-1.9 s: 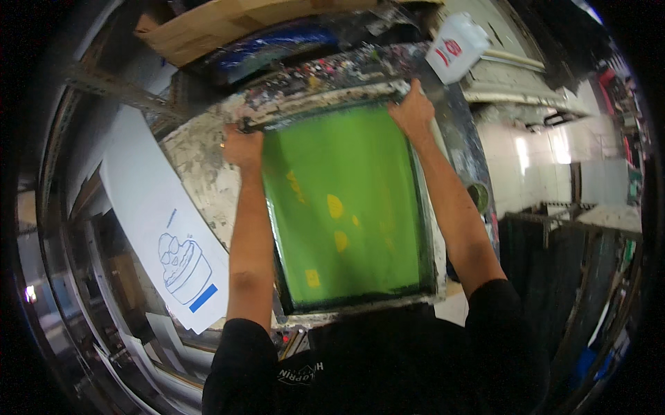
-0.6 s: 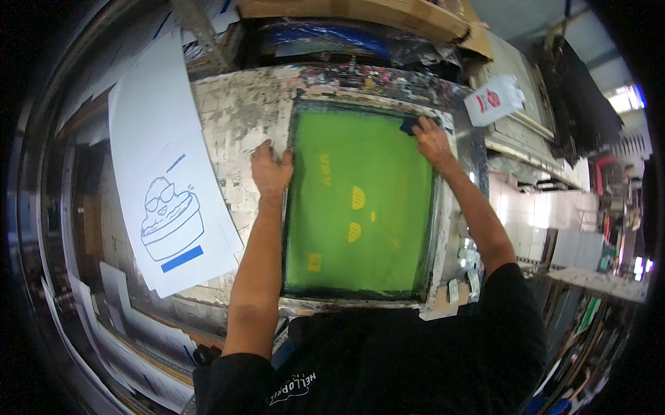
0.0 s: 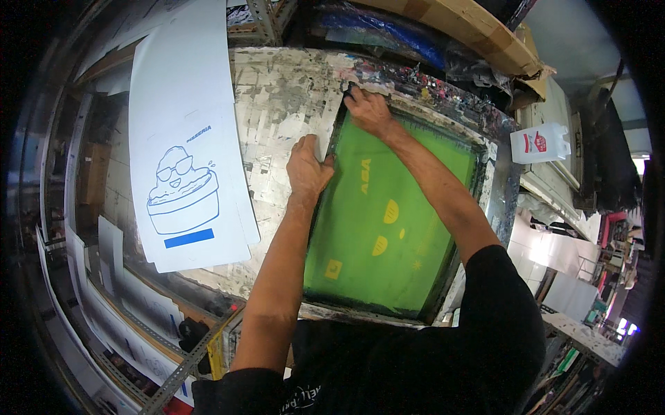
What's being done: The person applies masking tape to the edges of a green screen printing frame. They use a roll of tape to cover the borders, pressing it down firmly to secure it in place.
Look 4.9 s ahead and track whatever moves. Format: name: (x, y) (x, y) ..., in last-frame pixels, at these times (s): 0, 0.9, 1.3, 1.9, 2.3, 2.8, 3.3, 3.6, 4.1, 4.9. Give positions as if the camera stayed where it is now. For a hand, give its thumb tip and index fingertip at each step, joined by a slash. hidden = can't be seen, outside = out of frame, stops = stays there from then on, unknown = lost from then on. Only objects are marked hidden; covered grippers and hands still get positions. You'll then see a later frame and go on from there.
dark blue cloth: (350, 91) (439, 134) (355, 92) (477, 147) (472, 161) (389, 118) (358, 106) (433, 135) (472, 169) (467, 311)
left hand: (331, 158)/(314, 139) (327, 157)/(313, 139) (327, 158)/(313, 138) (323, 156)/(307, 138) (326, 154)/(312, 136) (328, 155)/(313, 138) (327, 154)/(312, 137) (327, 152)/(309, 136) (326, 150)/(306, 137) (352, 317)/(361, 300)
right hand: (355, 111)/(352, 103) (448, 148)/(444, 137) (368, 109)/(365, 98) (479, 155)/(483, 149) (475, 163)/(480, 159) (380, 134)/(385, 125) (341, 125)/(344, 114) (420, 148)/(427, 144) (454, 180)/(456, 180) (472, 293)/(477, 280)

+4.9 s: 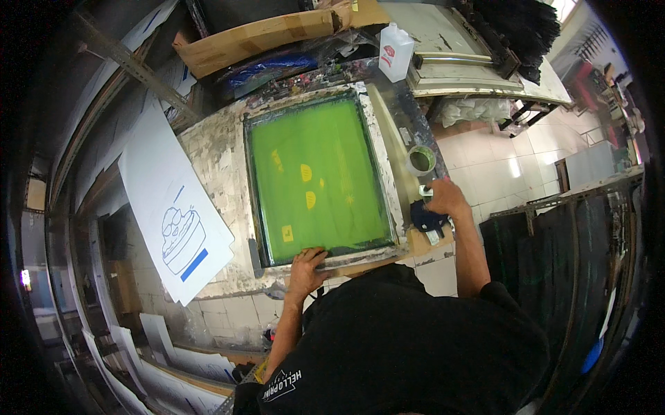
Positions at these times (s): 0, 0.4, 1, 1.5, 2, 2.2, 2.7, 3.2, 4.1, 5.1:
roll of clear tape: (420, 161) (418, 159) (353, 230) (336, 243) (414, 235) (414, 236) (410, 273) (473, 346) (424, 163) (425, 163)
strip of clear tape: hidden hidden hidden hidden hidden hidden hidden hidden outside (336, 247)
left hand: (330, 273)/(326, 253) (322, 265)/(319, 247) (327, 230)/(326, 227) (274, 243)/(272, 246) (259, 259)/(256, 263) (252, 262)/(251, 266) (144, 311)/(148, 308) (116, 396)/(114, 388) (138, 394)/(134, 386) (259, 253)/(256, 258)
right hand: (430, 201)/(429, 189) (426, 174)/(422, 166) (374, 246)/(366, 228) (353, 253)/(343, 226) (408, 236)/(414, 221) (406, 236)/(412, 220) (419, 295)/(422, 287) (482, 369)/(494, 370) (416, 178)/(421, 156) (392, 229)/(396, 230)

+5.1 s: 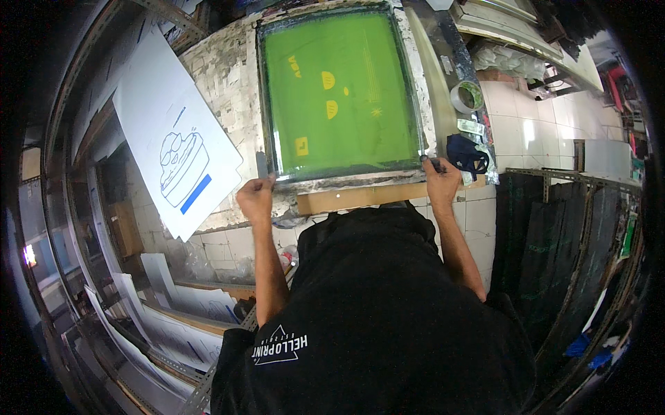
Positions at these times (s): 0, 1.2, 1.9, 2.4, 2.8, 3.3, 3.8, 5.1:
dark blue cloth: (467, 155) (467, 155) (460, 136) (378, 157) (334, 162) (281, 164) (407, 143) (437, 65)
left hand: (272, 176)/(267, 182) (283, 174)/(273, 170) (312, 189)/(295, 178) (312, 190)/(299, 181) (320, 187)/(277, 170) (320, 186)/(279, 170) (319, 186)/(302, 179) (340, 190)/(329, 175)
right hand: (425, 161)/(429, 162) (416, 160)/(429, 145) (465, 140)/(462, 129) (392, 157)/(382, 153) (352, 161)/(345, 160) (292, 166)/(285, 163) (420, 152)/(417, 151) (467, 96)/(476, 78)

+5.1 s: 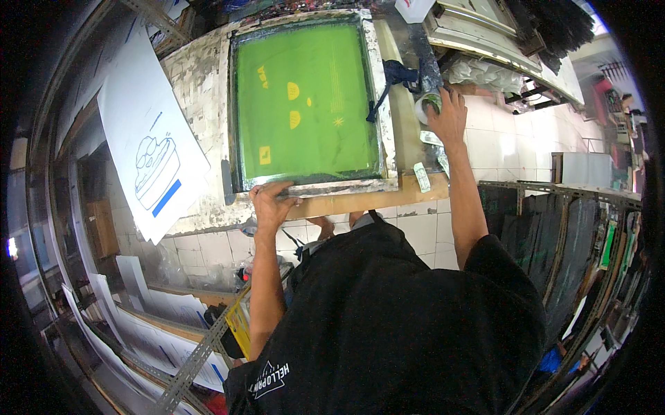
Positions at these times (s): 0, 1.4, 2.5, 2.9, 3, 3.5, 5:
roll of clear tape: (429, 107) (299, 176) (407, 178) (446, 245) (458, 307) (445, 125) (429, 105)
strip of clear tape: hidden hidden hidden hidden hidden (230, 375) (316, 183)
left hand: (300, 200)/(290, 185) (264, 175)/(262, 178) (211, 204)/(210, 210) (91, 287)/(91, 279) (82, 312)/(82, 303) (98, 323)/(98, 318) (244, 188)/(237, 194)
right hand: (431, 107)/(441, 89) (317, 194)/(309, 165) (395, 180)/(400, 167) (447, 312)/(453, 314) (476, 379)/(473, 377) (440, 138)/(459, 135) (387, 171)/(392, 176)

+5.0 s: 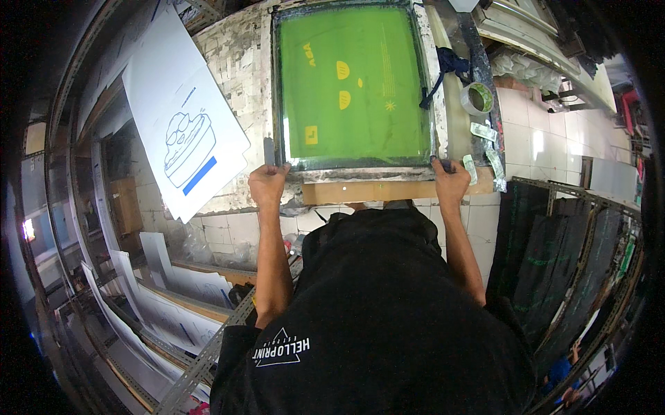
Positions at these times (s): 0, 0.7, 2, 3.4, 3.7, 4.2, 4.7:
dark blue cloth: (450, 63) (450, 63) (445, 63) (347, 163) (418, 160) (280, 168) (456, 44)
left hand: (287, 168)/(278, 174) (284, 167)/(271, 158) (297, 184)/(267, 173) (307, 181)/(273, 173) (306, 181)/(273, 172) (307, 181)/(273, 172) (372, 187)/(365, 159)
right hand: (436, 160)/(440, 165) (436, 161)/(453, 149) (446, 62)/(445, 52) (356, 169)/(356, 154) (427, 167)/(420, 154) (290, 167)/(287, 160) (457, 52)/(454, 38)

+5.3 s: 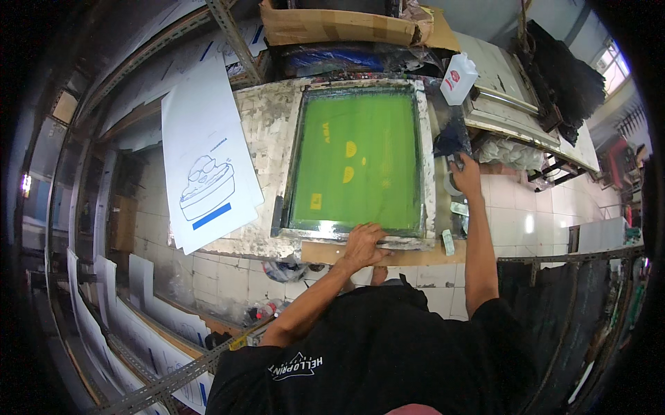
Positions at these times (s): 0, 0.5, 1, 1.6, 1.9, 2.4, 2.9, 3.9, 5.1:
green screen printing frame: (359, 161) (313, 128) (325, 167) (343, 172) stops
roll of clear tape: (455, 181) (455, 181) (455, 181) (455, 181) (455, 181) (452, 188) (383, 218) (369, 190) (429, 165)
left hand: (390, 252)/(387, 236) (311, 243)/(307, 209) (271, 256)/(282, 239) (295, 244)/(312, 255) (296, 245)/(311, 258) (330, 234)/(327, 235) (367, 215)/(367, 209) (293, 190)/(290, 192) (169, 195)/(171, 193)
right hand: (453, 165)/(458, 154) (381, 197)/(369, 203) (411, 201)/(408, 210) (435, 209)/(444, 201) (458, 209)/(466, 191) (454, 201)/(454, 187) (396, 225)/(391, 212) (386, 206)/(382, 180) (435, 181)/(439, 172)

